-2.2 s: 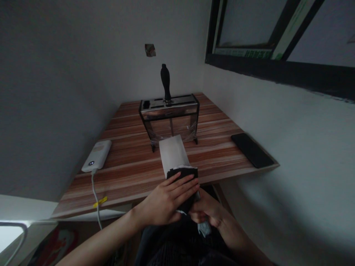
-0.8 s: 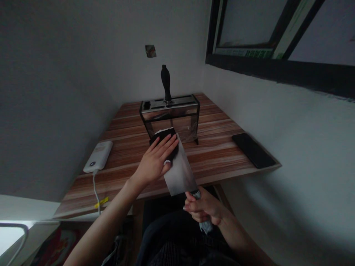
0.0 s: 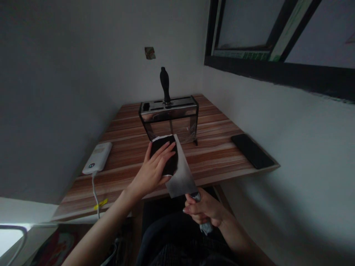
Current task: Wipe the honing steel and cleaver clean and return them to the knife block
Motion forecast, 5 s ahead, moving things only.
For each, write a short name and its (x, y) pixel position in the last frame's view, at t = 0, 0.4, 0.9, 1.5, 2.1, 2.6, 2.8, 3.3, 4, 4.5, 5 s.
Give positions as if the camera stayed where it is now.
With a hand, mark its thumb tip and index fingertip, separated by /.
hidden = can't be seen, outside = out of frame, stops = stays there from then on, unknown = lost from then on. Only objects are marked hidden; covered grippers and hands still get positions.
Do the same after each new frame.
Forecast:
steel cleaver: (182, 177) (182, 177) (179, 175) (181, 188) (182, 188) (183, 184) (183, 185) (169, 151) (175, 163) (184, 180) (179, 176)
black wiping cloth: (165, 154) (165, 156) (166, 146) (180, 162) (179, 162) (180, 161) (179, 162) (178, 171) (181, 184) (172, 158) (166, 143)
left hand: (168, 170)/(176, 153) (152, 167)/(170, 155) (153, 156)/(165, 145) (171, 176)/(181, 166) (165, 170)/(179, 166) (172, 175)/(185, 163) (176, 175)/(188, 165) (180, 189)/(195, 174) (180, 206)/(200, 192) (174, 173)/(188, 159) (170, 157)/(181, 141)
right hand: (186, 213)/(193, 204) (186, 212)/(194, 202) (186, 212)/(193, 203) (187, 214)/(194, 203) (186, 213)/(195, 203) (186, 212)/(194, 202) (186, 213)/(193, 203) (186, 210)/(193, 200) (185, 196)/(178, 195) (186, 209)/(187, 199) (188, 210)/(189, 200)

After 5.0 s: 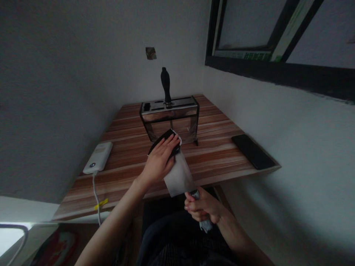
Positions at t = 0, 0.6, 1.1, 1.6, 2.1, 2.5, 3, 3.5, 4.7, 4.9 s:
steel cleaver: (179, 176) (177, 160) (183, 178) (179, 175) (179, 156) (178, 157) (178, 176) (179, 176) (170, 148) (179, 177)
black wiping cloth: (166, 143) (185, 182) (171, 155) (165, 141) (185, 178) (184, 180) (166, 146) (167, 146) (176, 165) (166, 148)
left hand: (171, 157)/(181, 141) (187, 205)/(203, 189) (174, 170)/(186, 155) (170, 153)/(180, 139) (188, 196)/(203, 183) (188, 198)/(203, 185) (169, 158)/(179, 145) (171, 159)/(181, 146) (178, 182)/(191, 168) (169, 162)/(179, 148)
right hand: (188, 211)/(189, 201) (187, 191)/(180, 188) (187, 209)/(189, 200) (187, 211)/(190, 202) (189, 201)/(196, 198) (187, 201)/(193, 199) (185, 214)/(191, 202) (186, 212)/(192, 202) (187, 209)/(192, 200) (186, 214)/(192, 202)

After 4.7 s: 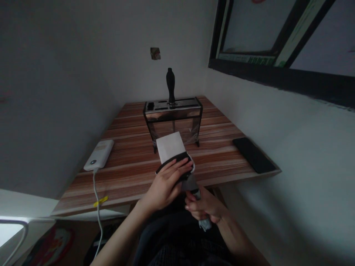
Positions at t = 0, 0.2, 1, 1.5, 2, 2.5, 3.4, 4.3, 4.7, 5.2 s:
steel cleaver: (172, 148) (179, 177) (189, 181) (181, 159) (184, 182) (178, 174) (181, 158) (180, 176) (180, 175) (180, 152)
black wiping cloth: (177, 165) (168, 148) (177, 162) (186, 181) (174, 162) (167, 140) (186, 181) (168, 144) (169, 141) (184, 173)
left hand: (178, 182)/(192, 169) (170, 162)/(181, 149) (181, 178)/(193, 165) (188, 201)/(204, 187) (176, 177)/(189, 163) (168, 149)/(175, 136) (189, 201)/(204, 188) (170, 156)/(179, 144) (171, 153)/(181, 141) (187, 190)/(201, 179)
right hand: (187, 209)/(193, 201) (186, 215)/(192, 203) (189, 207)/(192, 201) (186, 193)/(183, 195) (187, 211)/(190, 203) (186, 215)/(192, 204) (187, 192)/(182, 191) (187, 213)/(194, 203) (187, 213)/(194, 204) (188, 201)/(191, 198)

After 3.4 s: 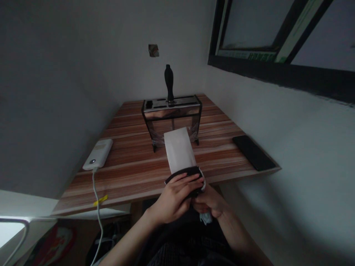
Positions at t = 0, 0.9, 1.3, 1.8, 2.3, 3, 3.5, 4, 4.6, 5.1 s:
steel cleaver: (181, 157) (179, 174) (179, 174) (179, 151) (179, 155) (178, 173) (187, 178) (179, 156) (181, 175) (178, 175)
black wiping cloth: (186, 180) (168, 143) (168, 139) (184, 171) (185, 177) (167, 139) (176, 157) (185, 180) (170, 149) (166, 139)
left hand: (189, 199)/(204, 186) (170, 155)/(179, 143) (170, 152)/(180, 140) (186, 189)/(200, 177) (187, 194)/(202, 181) (168, 149)/(176, 137) (180, 172)/(191, 160) (189, 199)/(204, 187) (172, 164)/(184, 151) (167, 152)/(177, 140)
right hand: (187, 191)/(182, 190) (187, 212)/(193, 202) (187, 212)/(194, 203) (188, 199)/(191, 196) (186, 199)/(189, 196) (185, 211)/(190, 202) (188, 206)/(193, 198) (185, 199)/(191, 193) (186, 210)/(192, 202) (187, 214)/(191, 203)

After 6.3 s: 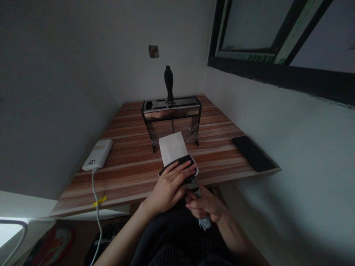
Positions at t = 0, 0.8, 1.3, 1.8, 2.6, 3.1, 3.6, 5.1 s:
steel cleaver: (174, 150) (178, 174) (189, 181) (178, 158) (179, 174) (186, 177) (178, 158) (186, 177)
black wiping cloth: (180, 168) (168, 140) (176, 158) (186, 182) (167, 142) (175, 155) (186, 182) (175, 154)
left hand: (182, 185)/(196, 173) (171, 152)/(180, 140) (182, 173)/(194, 160) (191, 203)/(206, 189) (171, 154)/(180, 141) (180, 167)/(191, 155) (190, 203)/(205, 190) (180, 168)/(191, 156)
right hand: (187, 207)/(190, 200) (186, 213)/(192, 203) (188, 207)/(192, 200) (185, 195)/(181, 194) (187, 213)/(191, 203) (188, 209)/(193, 201) (188, 201)/(195, 198) (188, 210)/(195, 200)

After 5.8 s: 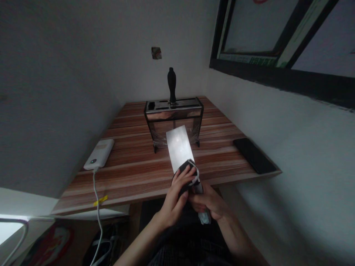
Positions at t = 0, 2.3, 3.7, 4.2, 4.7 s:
steel cleaver: (181, 151) (169, 152) (168, 146) hidden hidden
black wiping cloth: (187, 173) (186, 170) (180, 160) (190, 177) (185, 168)
left hand: (188, 193)/(196, 179) (191, 187)/(206, 175) (185, 176)/(198, 164) (197, 194)/(212, 182) (189, 185)/(203, 174)
right hand: (186, 196)/(191, 193) (182, 198)/(176, 195) (182, 198)/(184, 196) unknown

